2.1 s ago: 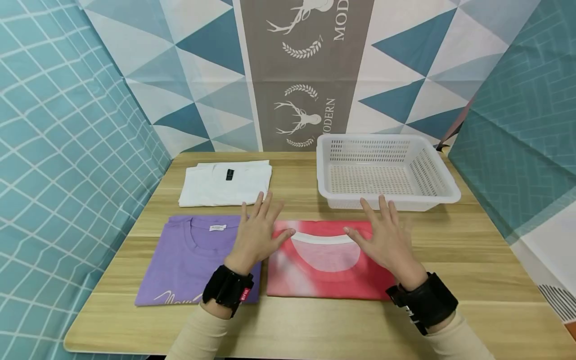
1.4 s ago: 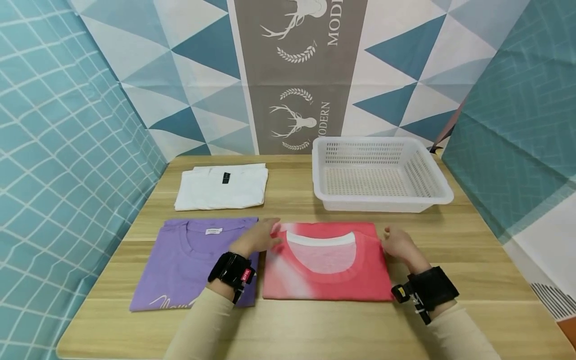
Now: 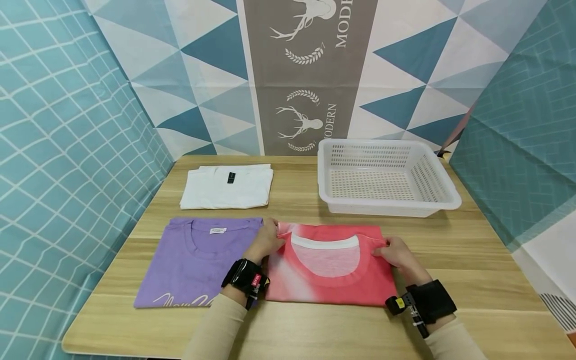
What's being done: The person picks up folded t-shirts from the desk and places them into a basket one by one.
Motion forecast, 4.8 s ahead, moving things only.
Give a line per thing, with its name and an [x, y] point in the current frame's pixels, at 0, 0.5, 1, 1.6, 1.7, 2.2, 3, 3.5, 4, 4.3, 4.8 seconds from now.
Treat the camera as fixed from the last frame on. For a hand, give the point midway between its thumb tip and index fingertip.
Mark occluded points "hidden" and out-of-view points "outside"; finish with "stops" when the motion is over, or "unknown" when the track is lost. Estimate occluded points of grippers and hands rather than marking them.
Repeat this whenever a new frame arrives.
folded red and pink t-shirt: [330, 264] [332, 264] [329, 265] [323, 266] [323, 266] [324, 266] [325, 264] [327, 263] [332, 257] [334, 250] [341, 236]
left hand: [276, 235] [277, 246] [272, 252] [267, 257] [268, 257] [268, 254] [269, 253] [270, 253] [274, 245] [276, 236] [281, 223]
right hand: [373, 251] [372, 256] [371, 255] [363, 255] [363, 255] [364, 252] [364, 251] [369, 254] [375, 250] [380, 244] [390, 230]

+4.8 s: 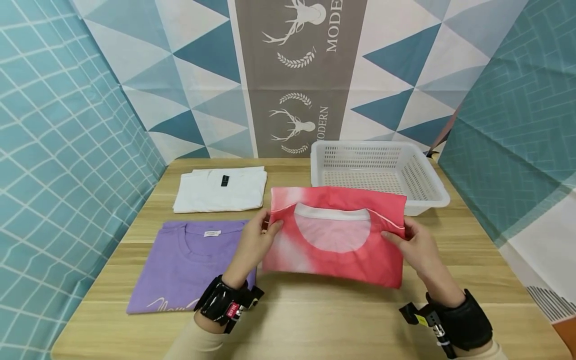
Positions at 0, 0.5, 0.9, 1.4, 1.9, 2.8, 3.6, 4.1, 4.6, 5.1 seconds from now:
folded red and pink t-shirt: [335, 235] [349, 221] [358, 213] [369, 198] [373, 185] [378, 165] [382, 160] [384, 164] [384, 171] [382, 178]
left hand: [276, 223] [287, 213] [296, 203] [308, 188] [313, 173] [321, 151] [325, 150] [329, 151] [329, 166] [329, 177]
right hand: [383, 228] [399, 212] [410, 202] [420, 184] [425, 172] [429, 151] [432, 149] [435, 153] [429, 165] [426, 176]

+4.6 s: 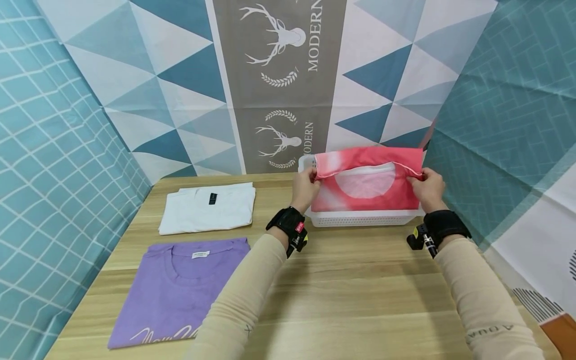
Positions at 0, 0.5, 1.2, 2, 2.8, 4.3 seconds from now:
folded red and pink t-shirt: [368, 182] [366, 188] [365, 191] [361, 194] [357, 197] [353, 197]
left hand: [315, 179] [316, 190] [319, 193] [324, 194] [323, 193] [188, 265]
right hand: [410, 175] [408, 184] [404, 191] [395, 192] [396, 190] [270, 271]

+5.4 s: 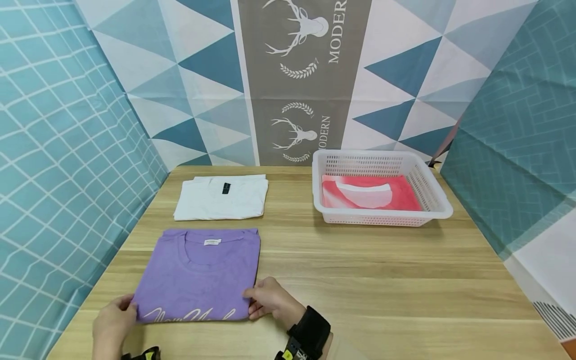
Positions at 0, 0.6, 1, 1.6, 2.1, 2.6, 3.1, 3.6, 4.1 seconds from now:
folded purple t-shirt: [200, 275] [215, 274] [233, 273] [249, 274] [252, 274] [276, 276] [300, 277] stops
right hand: [239, 300] [258, 302] [278, 300] [295, 287] [300, 282] [329, 284] [350, 288] [349, 280] [341, 262]

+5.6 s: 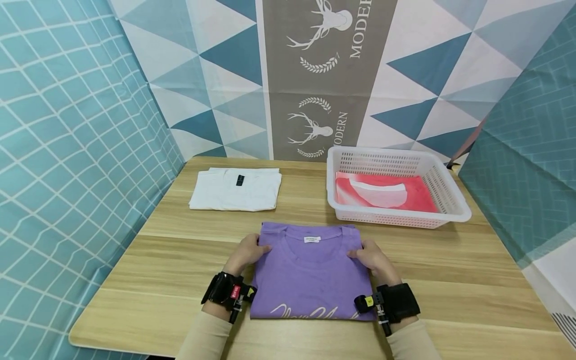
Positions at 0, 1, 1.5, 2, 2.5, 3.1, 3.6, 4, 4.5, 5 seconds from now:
folded purple t-shirt: [311, 271] [313, 270] [315, 269] [319, 267] [323, 264] [329, 258] [336, 247] [345, 239] [358, 232] [372, 223]
left hand: [260, 246] [262, 244] [263, 245] [265, 245] [267, 243] [271, 237] [277, 229] [285, 220] [297, 212] [310, 202]
right hand: [348, 253] [350, 249] [353, 250] [357, 251] [363, 251] [372, 249] [383, 237] [393, 230] [407, 223] [424, 216]

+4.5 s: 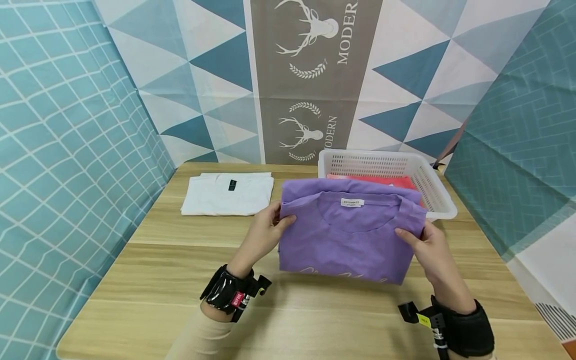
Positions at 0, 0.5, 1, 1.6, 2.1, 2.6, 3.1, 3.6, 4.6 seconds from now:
folded purple t-shirt: [349, 231] [363, 222] [376, 213] [391, 200] [400, 190] [401, 177] [402, 167] [401, 162] [394, 177]
left hand: [289, 214] [302, 204] [313, 198] [326, 184] [335, 172] [338, 160] [341, 153] [344, 148] [344, 164]
right hand: [396, 222] [412, 214] [427, 203] [443, 189] [452, 176] [453, 162] [452, 151] [449, 146] [438, 168]

